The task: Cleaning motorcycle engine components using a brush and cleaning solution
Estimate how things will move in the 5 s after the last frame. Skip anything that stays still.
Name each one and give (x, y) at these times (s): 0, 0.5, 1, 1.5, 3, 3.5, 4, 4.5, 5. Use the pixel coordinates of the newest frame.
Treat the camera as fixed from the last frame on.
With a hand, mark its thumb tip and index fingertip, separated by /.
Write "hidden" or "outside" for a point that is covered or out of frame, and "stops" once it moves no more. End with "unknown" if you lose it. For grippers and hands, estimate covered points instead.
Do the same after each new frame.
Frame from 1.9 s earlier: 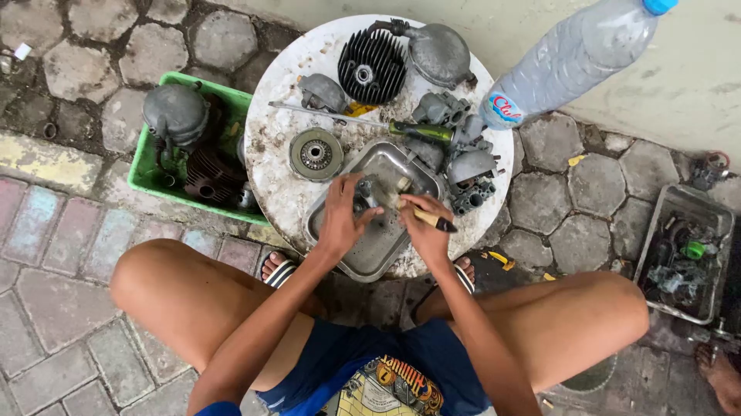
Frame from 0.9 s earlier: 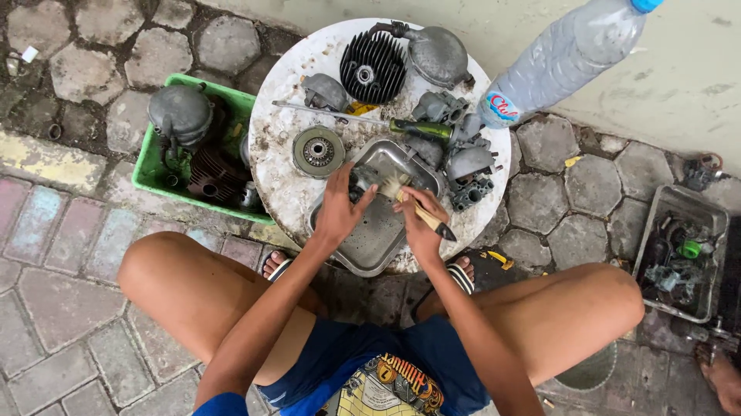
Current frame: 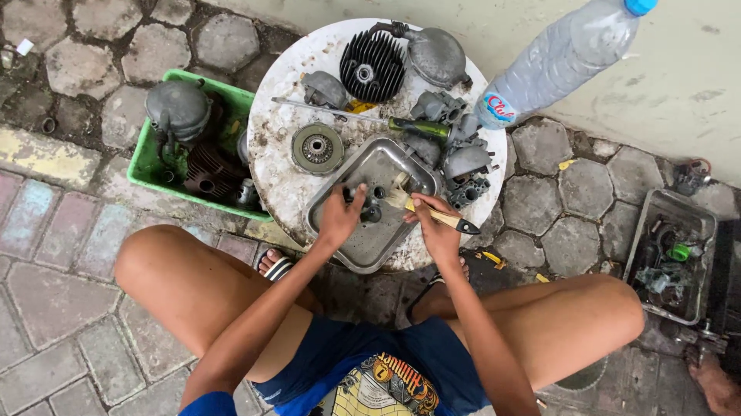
wooden-handled paintbrush: (431, 213) (421, 223) (407, 225) (376, 229) (410, 210) (414, 207) (412, 210) (423, 207) (420, 213)
left hand: (361, 189)/(350, 191) (363, 202)/(351, 191) (361, 229)/(355, 178) (359, 223)/(355, 176) (356, 232)/(354, 181) (353, 229)/(358, 182) (354, 228)/(349, 188) (364, 222)/(363, 169) (351, 216)/(370, 179)
right hand: (417, 202)/(414, 195) (400, 214)/(398, 207) (385, 215)/(388, 202) (358, 221)/(355, 210) (392, 201)/(392, 192) (399, 198)/(394, 193) (394, 200)/(389, 197) (408, 195)/(402, 190) (400, 204)/(398, 202)

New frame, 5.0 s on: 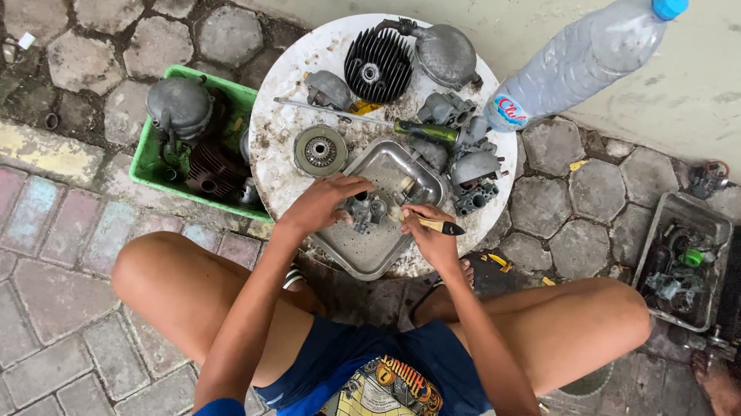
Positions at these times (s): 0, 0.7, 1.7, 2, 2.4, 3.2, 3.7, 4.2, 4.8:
wooden-handled paintbrush: (427, 223) (426, 222) (419, 237) (420, 247) (398, 234) (399, 229) (405, 233) (388, 267) (372, 268)
left hand: (356, 224)/(376, 187) (348, 217)/(375, 188) (371, 225)/(361, 197) (365, 228)/(360, 202) (361, 224)/(360, 202) (358, 228)/(357, 203) (358, 228)/(357, 204) (348, 223)/(353, 206) (335, 207)/(358, 207)
right hand: (407, 213)/(404, 211) (408, 213)/(403, 210) (409, 235)/(408, 219) (408, 231)/(404, 220) (380, 229)/(376, 219) (386, 226)/(379, 215) (390, 227)/(386, 217) (370, 250)/(376, 248) (357, 264)/(351, 242)

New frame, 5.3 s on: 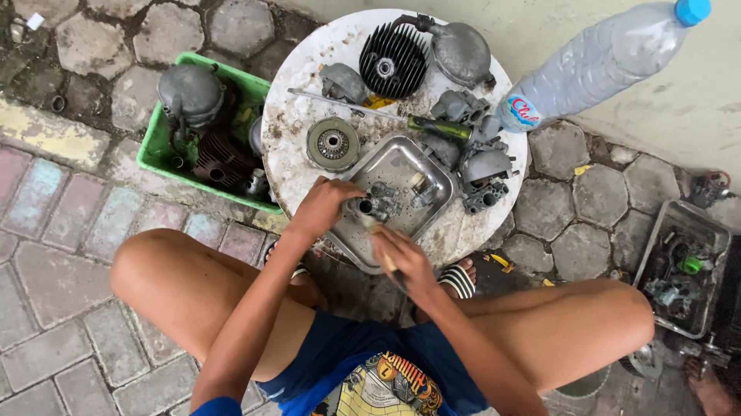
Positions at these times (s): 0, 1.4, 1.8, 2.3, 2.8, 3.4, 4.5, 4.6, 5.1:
wooden-handled paintbrush: (386, 253) (411, 234) (441, 237) (419, 243) (417, 240) (421, 243) (418, 243) (427, 239) (412, 227)
left hand: (340, 202)/(364, 201) (367, 221)/(368, 197) stops
right hand: (376, 259)/(373, 238) (397, 230)/(389, 220) (426, 239)/(427, 226) (401, 233)/(402, 225) (402, 231)/(400, 223) (401, 229)/(397, 225) (406, 233)/(402, 243) (422, 227)/(415, 237) (400, 222)/(403, 232)

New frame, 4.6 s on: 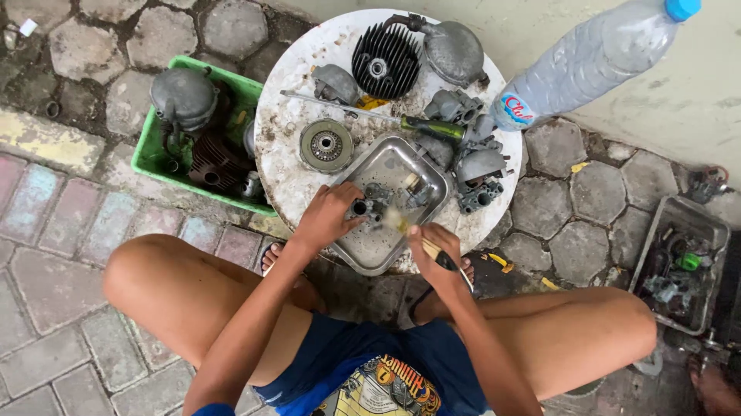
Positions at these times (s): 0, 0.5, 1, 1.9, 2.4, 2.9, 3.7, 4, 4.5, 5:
wooden-handled paintbrush: (421, 240) (406, 229) (436, 227) (403, 231) (415, 238) (422, 232) (427, 223) (428, 225) (407, 239) (407, 235)
left hand: (362, 221)/(363, 199) (362, 222)/(362, 198) (361, 221)/(362, 199) (360, 223)/(361, 200) (374, 231)/(369, 190) (379, 215)/(386, 204) (379, 213)/(385, 206) (387, 224)/(387, 189) (370, 225)/(379, 199) (370, 219)/(376, 198)
right hand: (416, 228)/(409, 239) (394, 224)/(397, 234) (421, 222)/(429, 241) (392, 224)/(394, 237) (405, 230)/(401, 233) (416, 223)/(406, 210) (415, 219)/(410, 210) (418, 221)/(413, 210) (398, 239)/(388, 226) (394, 229)/(388, 216)

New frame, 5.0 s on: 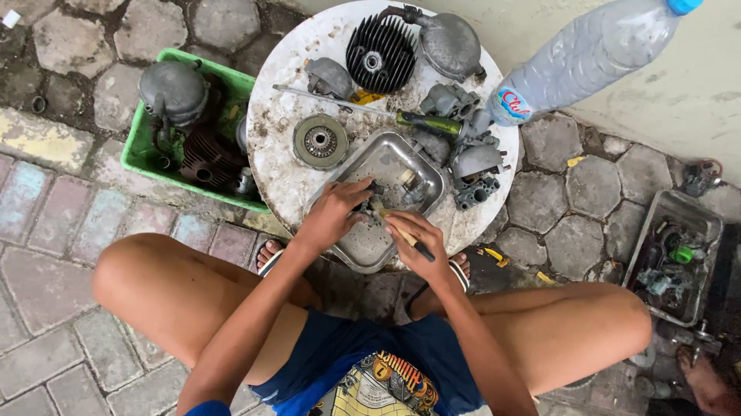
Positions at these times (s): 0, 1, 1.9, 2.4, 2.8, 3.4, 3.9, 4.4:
wooden-handled paintbrush: (404, 233) (403, 225) (416, 219) (401, 225) (409, 220) (394, 248) (390, 245) (357, 255)
left hand: (366, 217)/(372, 195) (369, 218)/(372, 197) (372, 221)/(371, 198) (368, 218)/(369, 196) (369, 219)/(369, 198) (346, 214)/(366, 193) (338, 207)/(350, 191) (328, 201)/(336, 192)
right hand: (391, 227)/(385, 214) (390, 227)/(385, 218) (404, 215)/(400, 206) (391, 226)/(386, 216) (400, 223)/(393, 215) (388, 250)/(376, 227) (382, 251)/(375, 238) (362, 254)/(345, 236)

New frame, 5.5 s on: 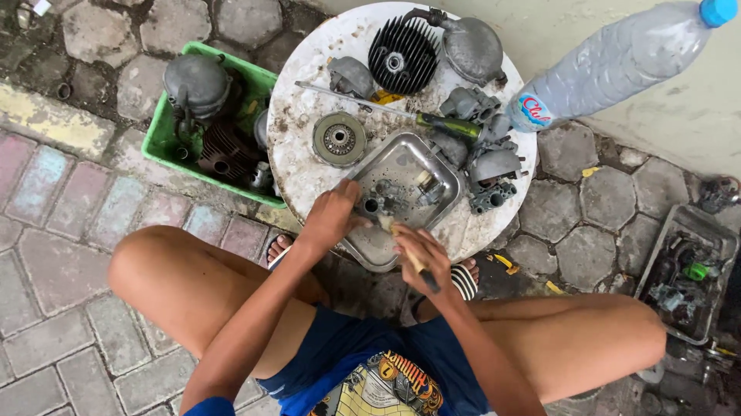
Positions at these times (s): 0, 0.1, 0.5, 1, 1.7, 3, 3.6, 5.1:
wooden-handled paintbrush: (410, 253) (419, 251) (420, 233) (428, 224) (438, 207) (432, 199) (413, 215) (405, 209)
left hand: (368, 229)/(356, 202) (373, 229)/(363, 194) (382, 219)/(378, 189) (380, 220)/(381, 195) (379, 216)/(381, 194) (369, 206)/(381, 183) (367, 212)/(369, 191) (366, 212)/(368, 191)
right hand: (399, 244)/(396, 233) (406, 241)/(405, 233) (406, 226)/(403, 217) (413, 222)/(410, 215) (428, 204)/(423, 196) (416, 195)/(414, 184) (397, 215)/(396, 210) (401, 211)/(403, 207)

